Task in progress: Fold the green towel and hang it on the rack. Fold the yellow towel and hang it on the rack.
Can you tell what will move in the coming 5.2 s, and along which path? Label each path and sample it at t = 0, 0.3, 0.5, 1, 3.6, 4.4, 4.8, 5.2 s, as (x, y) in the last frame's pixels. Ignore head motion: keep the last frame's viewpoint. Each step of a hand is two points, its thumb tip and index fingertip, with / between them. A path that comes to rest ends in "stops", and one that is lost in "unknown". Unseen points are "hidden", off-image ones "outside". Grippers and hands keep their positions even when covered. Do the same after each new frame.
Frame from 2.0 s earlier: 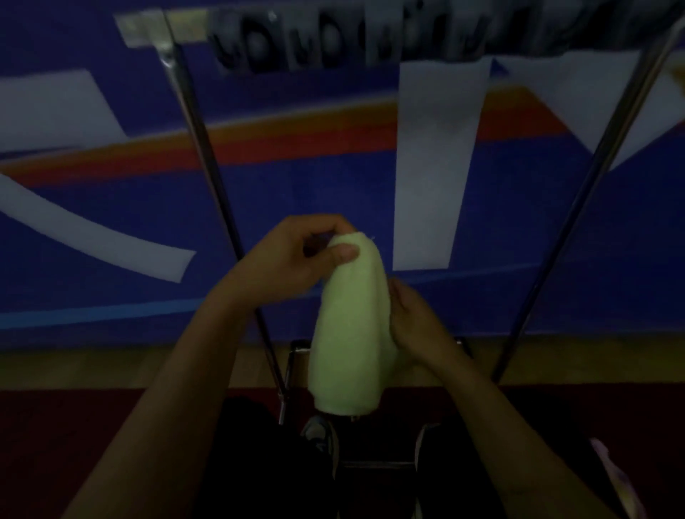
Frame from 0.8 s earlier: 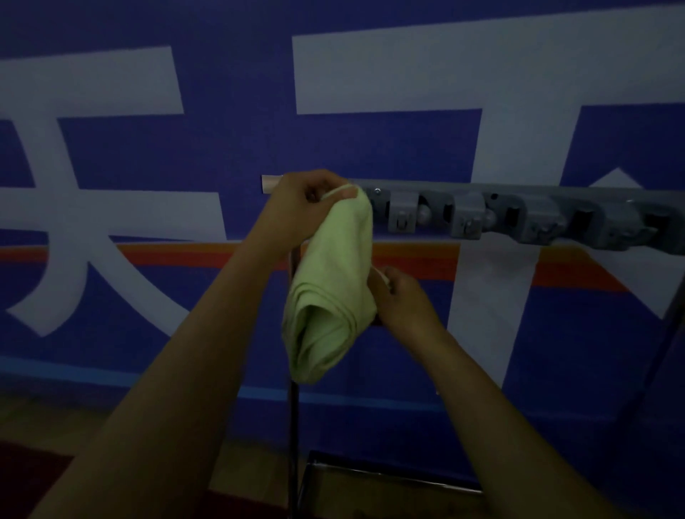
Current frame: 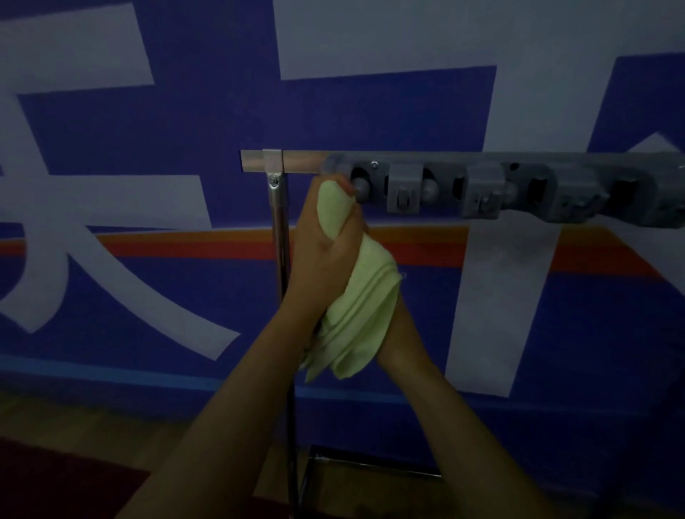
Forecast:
light green towel: (355, 289) (354, 289) (350, 287) (351, 287) hidden (334, 292) stops
yellow towel: hidden hidden hidden hidden outside (475, 421) (448, 492) (454, 433)
left hand: (354, 206)/(349, 183) (359, 196)/(338, 185) (355, 184)/(344, 182) (336, 183)/(356, 195) outside (476, 443)/(477, 449) (459, 414)/(457, 425) (439, 388)/(433, 392)
right hand: (356, 294)/(352, 301) (356, 300)/(353, 289) (350, 308)/(342, 320) (369, 373)/(350, 374) outside (565, 344)/(508, 339) (461, 403)/(450, 400) (536, 382)/(517, 373)

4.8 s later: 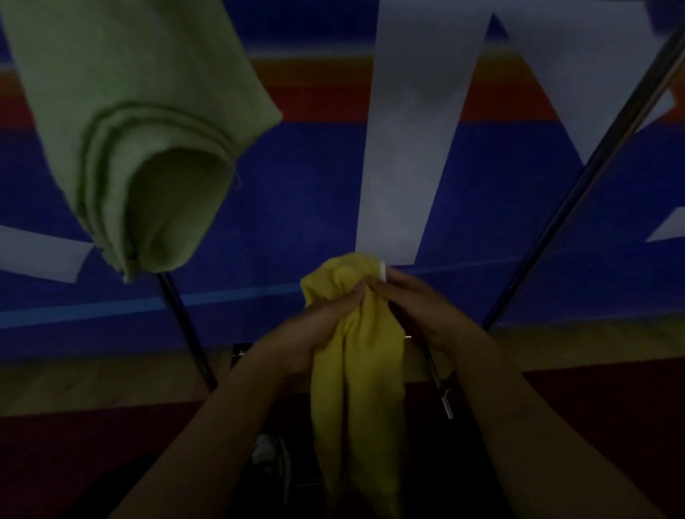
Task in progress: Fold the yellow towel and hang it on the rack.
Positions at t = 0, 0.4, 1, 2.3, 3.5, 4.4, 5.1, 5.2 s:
yellow towel: (359, 358) (364, 305) (356, 321) (360, 315) (342, 307) (338, 311) (319, 334) (318, 324)
left hand: (367, 285)/(367, 297) (346, 263)/(341, 269) (296, 251)/(317, 254) (256, 251)/(249, 235) (227, 234)/(225, 224) (236, 238)/(236, 228) (227, 239)/(227, 231) (227, 239)/(225, 231)
right hand: (370, 274)/(359, 274) (443, 241)/(425, 236) (442, 236)/(426, 245) (461, 246)/(453, 275) (468, 238)/(464, 283) (428, 265)/(436, 290) (411, 295)/(410, 312) (428, 269)/(422, 283)

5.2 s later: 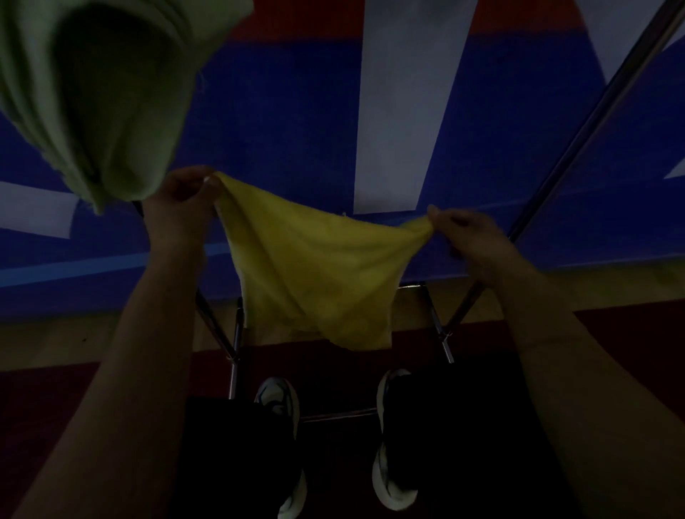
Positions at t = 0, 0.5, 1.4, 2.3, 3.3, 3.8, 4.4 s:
yellow towel: (316, 268) (348, 224) (363, 244) (359, 306) (317, 293) (360, 284) (354, 278)
left hand: (214, 179)/(212, 171) (207, 175)/(206, 168) (227, 197)/(245, 191) (383, 246)/(376, 261) (303, 193)/(303, 201) (360, 211)/(364, 218) (341, 218)/(347, 221)
right hand: (430, 207)/(423, 224) (478, 165)/(463, 186) (489, 168)/(479, 196) (366, 214)/(361, 218) (379, 248)/(387, 245) (362, 219)/(389, 185) (369, 209)/(367, 215)

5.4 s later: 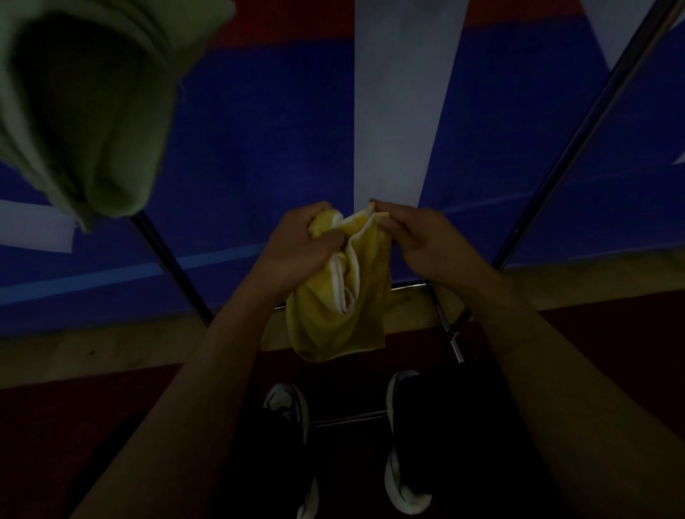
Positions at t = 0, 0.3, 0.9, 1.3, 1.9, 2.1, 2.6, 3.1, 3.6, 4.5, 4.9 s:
yellow towel: (342, 287) (344, 288) (348, 294) (353, 291) (363, 290) (353, 293) (364, 300) (369, 307) (341, 300) (342, 301) (361, 282)
left hand: (340, 232)/(338, 236) (344, 235)/(339, 239) (345, 236)/(343, 241) (371, 220)/(374, 211) (366, 223)/(365, 216) (364, 229)/(367, 222) (370, 237)/(367, 245) (363, 230)/(359, 244) (341, 205)/(342, 216) (301, 187)/(309, 198) (323, 219)/(317, 226)
right hand: (383, 219)/(368, 213) (384, 218)/(373, 206) (381, 214)/(368, 203) (384, 206)/(372, 200) (383, 204)/(370, 198) (380, 212)/(372, 203) (370, 218)/(364, 224) (362, 219)/(359, 227) (358, 250)/(355, 259) (387, 259)/(390, 272) (373, 237)/(381, 238)

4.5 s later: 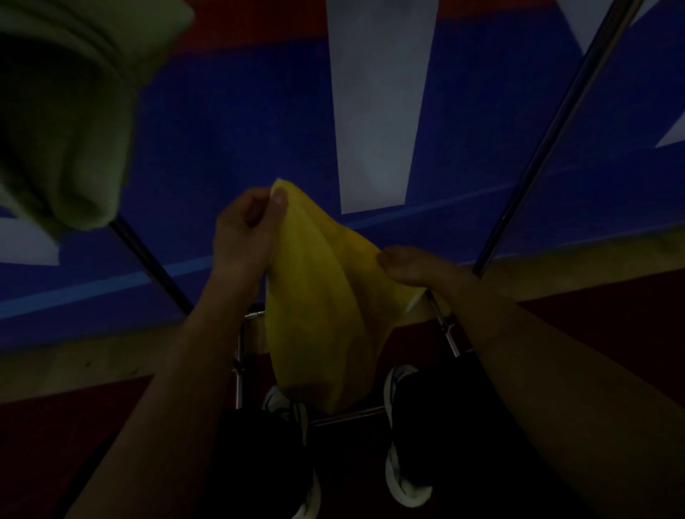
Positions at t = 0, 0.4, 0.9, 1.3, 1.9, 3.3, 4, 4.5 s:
yellow towel: (330, 300) (348, 281) (363, 295) (350, 293) (356, 302) (359, 296) (350, 303) (348, 306)
left hand: (281, 189)/(289, 199) (306, 219)/(300, 227) (345, 247)/(340, 257) (357, 251)/(353, 257) (360, 243)/(345, 266) (351, 239)/(347, 252) (337, 239)/(339, 249) (337, 233)/(340, 244)
right hand: (374, 256)/(378, 269) (358, 235)/(367, 236) (368, 221)/(357, 233) (366, 244)/(357, 236) (353, 249)/(354, 250) (357, 237)/(359, 242) (348, 233)/(347, 227) (349, 233)/(352, 231)

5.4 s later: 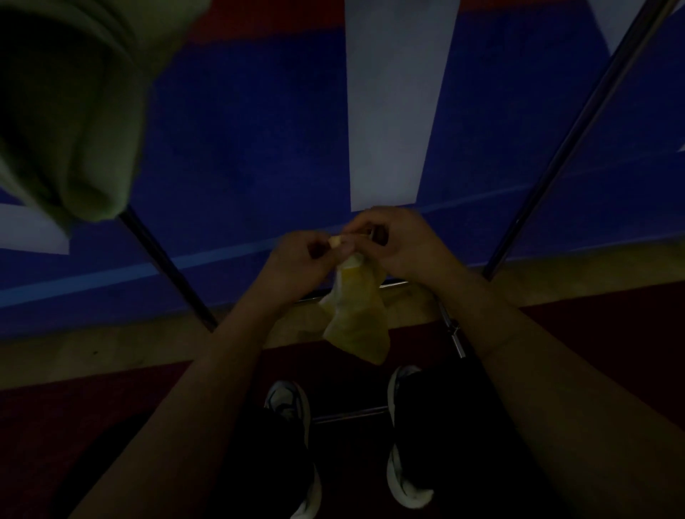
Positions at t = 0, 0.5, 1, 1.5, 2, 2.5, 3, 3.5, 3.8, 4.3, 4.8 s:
yellow towel: (356, 303) (326, 301) (339, 309) (357, 320) (364, 311) (343, 322) (364, 297) (355, 283) (352, 277) (356, 284) (330, 269)
left hand: (350, 241)/(340, 261) (333, 264)/(328, 260) (336, 276)/(332, 270) (340, 310)/(328, 304) (347, 306)/(335, 297) (337, 295)/(323, 293) (331, 263)/(325, 265) (319, 234)/(311, 238) (314, 214)/(312, 222) (323, 196)/(327, 196) (294, 189)/(319, 196)
right hand: (345, 239)/(343, 234) (384, 271)/(380, 273) (373, 291)/(374, 293) (388, 244)/(397, 251) (394, 226)/(399, 229) (400, 269)/(406, 281) (405, 239)/(386, 242) (393, 236)/(380, 235) (395, 236)/(376, 229) (406, 225)/(384, 218) (403, 192)/(359, 221)

